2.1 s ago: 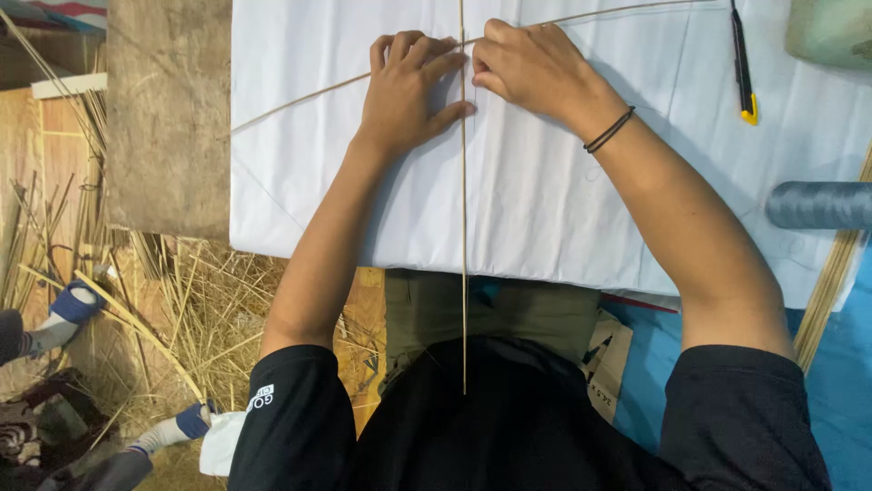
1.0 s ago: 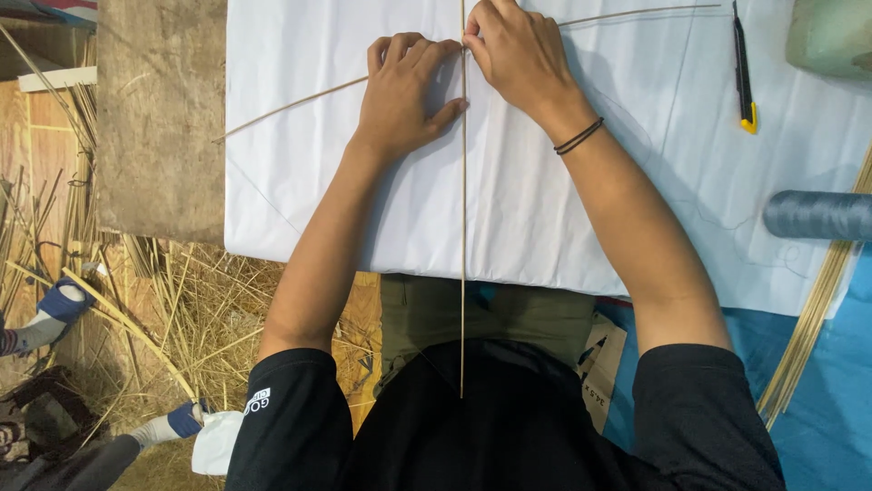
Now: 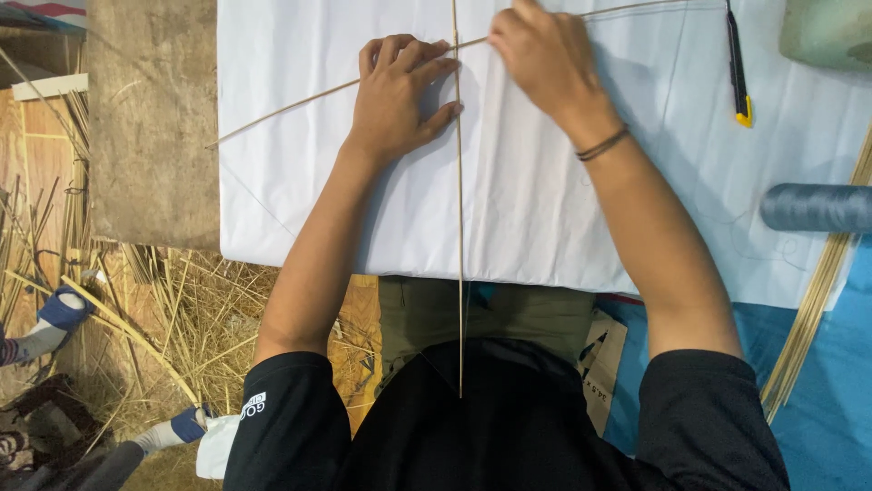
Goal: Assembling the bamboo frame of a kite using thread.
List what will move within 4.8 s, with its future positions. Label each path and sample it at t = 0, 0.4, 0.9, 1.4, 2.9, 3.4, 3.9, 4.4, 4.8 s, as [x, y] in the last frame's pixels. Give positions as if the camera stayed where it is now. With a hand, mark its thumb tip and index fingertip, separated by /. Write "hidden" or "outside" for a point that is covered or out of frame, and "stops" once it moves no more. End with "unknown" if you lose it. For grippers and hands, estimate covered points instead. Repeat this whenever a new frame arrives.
crossed bamboo kite frame: [456, 48] [463, 49] [475, 49] [455, 49] [442, 44] stops
length of thin grey thread: [708, 222] [645, 138] [666, 155] [658, 163] [704, 131] [696, 130] stops
left hand: [456, 107]/[453, 63] [458, 109]/[457, 67] [467, 109]/[467, 70] [632, 54]/[639, 42] [664, 115]/[675, 109] [657, 119]/[667, 118] [667, 124]/[665, 121] [661, 130]/[667, 124] [661, 128]/[677, 123]
right hand: [485, 41]/[501, 42] [665, 106]/[674, 108] [666, 124]/[678, 129] [657, 139]/[667, 144] [692, 122]/[704, 127] [685, 121]/[699, 127] stops

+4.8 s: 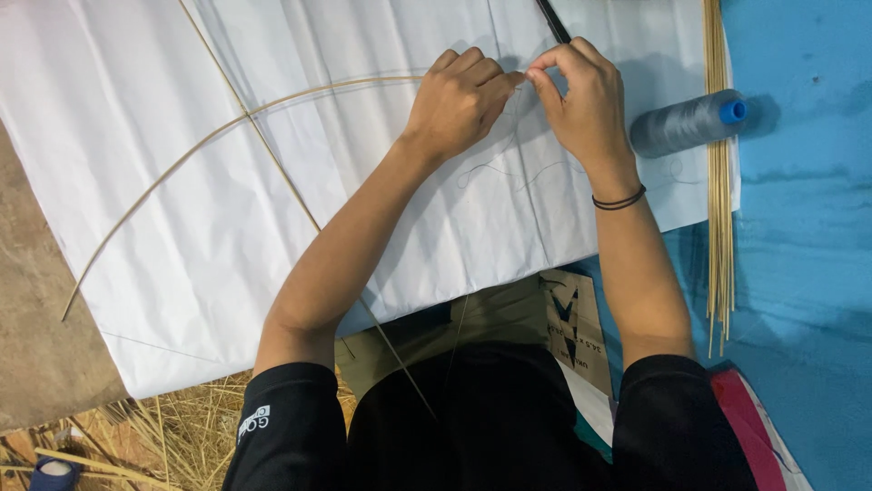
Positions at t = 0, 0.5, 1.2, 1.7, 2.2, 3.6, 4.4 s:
length of thin grey thread: [523, 87] [523, 89] [521, 104] [522, 110] [522, 106] [520, 107] [516, 98]
right hand: [528, 70]/[539, 69] [525, 68]/[537, 68] [528, 96]/[531, 94] [526, 99]/[528, 102] [528, 94]/[532, 96] [538, 120]/[532, 118] [520, 98]/[528, 68]

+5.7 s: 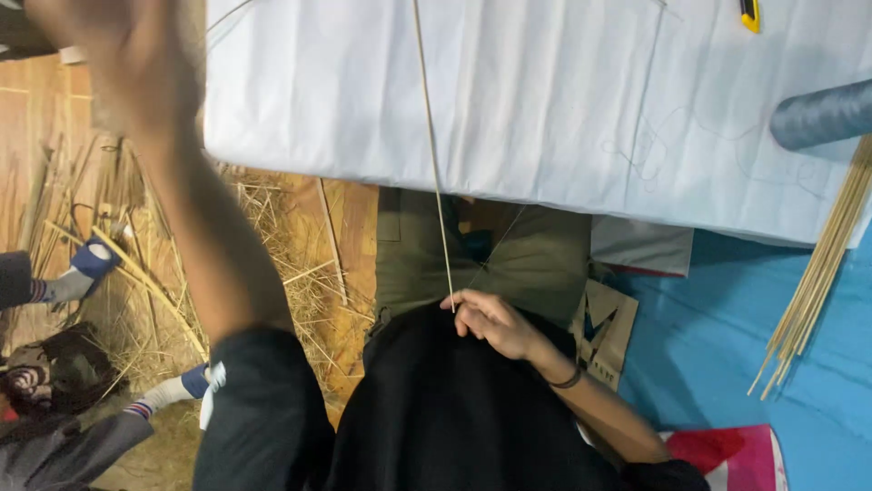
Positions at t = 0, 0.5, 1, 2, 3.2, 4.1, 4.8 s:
crossed bamboo kite frame: [424, 82] [441, 111] [411, 118] [401, 152] [411, 145] [337, 73] [343, 62]
length of thin grey thread: [515, 221] [434, 302] [601, 370] [601, 378] [607, 369] [578, 349] [576, 345]
left hand: [131, 26]/[121, 22] [335, 197]/[349, 194] outside unknown
right hand: [463, 312]/[446, 310] [488, 339]/[477, 351] [551, 467]/[530, 462] outside/[532, 482] [541, 488]/[533, 475] [524, 486]/[519, 475] [520, 482]/[518, 477]

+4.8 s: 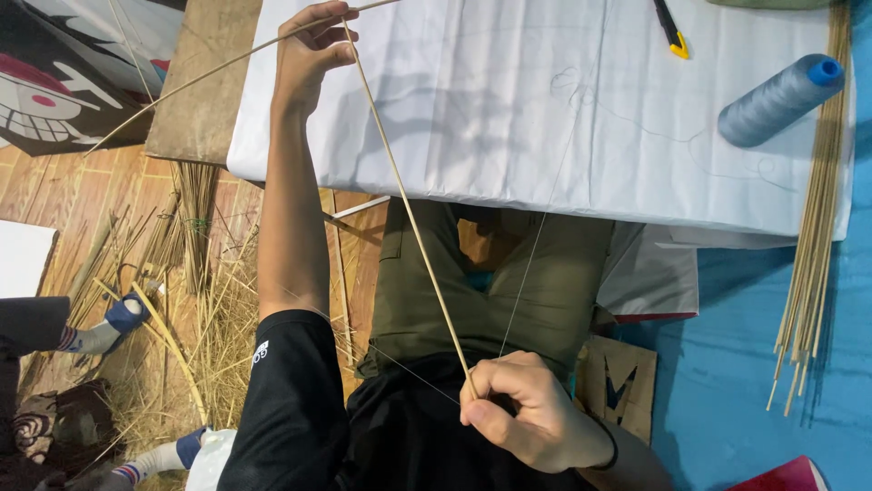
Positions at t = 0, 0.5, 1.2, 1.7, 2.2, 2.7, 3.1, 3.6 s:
crossed bamboo kite frame: [353, 48] [352, 48] [335, 49] [343, 53] [352, 59] [353, 63] stops
length of thin grey thread: [526, 273] [522, 272] [499, 273] [511, 274] [516, 275] [514, 275] [513, 273] [532, 273]
left hand: [359, 51]/[345, 7] [352, 30]/outside [327, 25]/outside [341, 32]/[326, 5] [344, 36]/[334, 14] [348, 33]/[336, 23] [329, 19]/[328, 18] [346, 37]/[335, 12]
right hand: [474, 406]/[478, 420] [463, 408]/[476, 417] [438, 414]/[449, 423] [457, 402]/[468, 413] [467, 404]/[474, 415] [456, 398]/[464, 406] [458, 403]/[469, 417] [487, 395]/[492, 412]

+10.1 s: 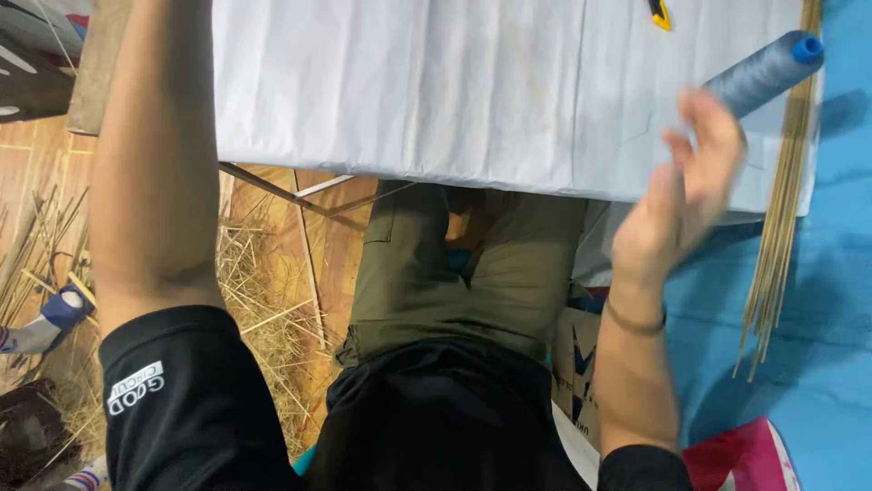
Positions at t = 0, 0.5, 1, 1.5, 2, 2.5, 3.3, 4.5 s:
crossed bamboo kite frame: hidden hidden [347, 67] [415, 142] [427, 143] [393, 196] [409, 228] [415, 227]
length of thin grey thread: hidden [460, 228] [505, 225] [499, 236] [505, 233] [536, 235] [539, 273] [532, 278]
right hand: [666, 165]/[697, 107] [515, 197]/[495, 222] [578, 195]/[574, 189] [599, 170]/[610, 134] [590, 166]/[598, 164] [555, 207]/[564, 203] [547, 282]/[555, 269] [546, 283]/[549, 268]

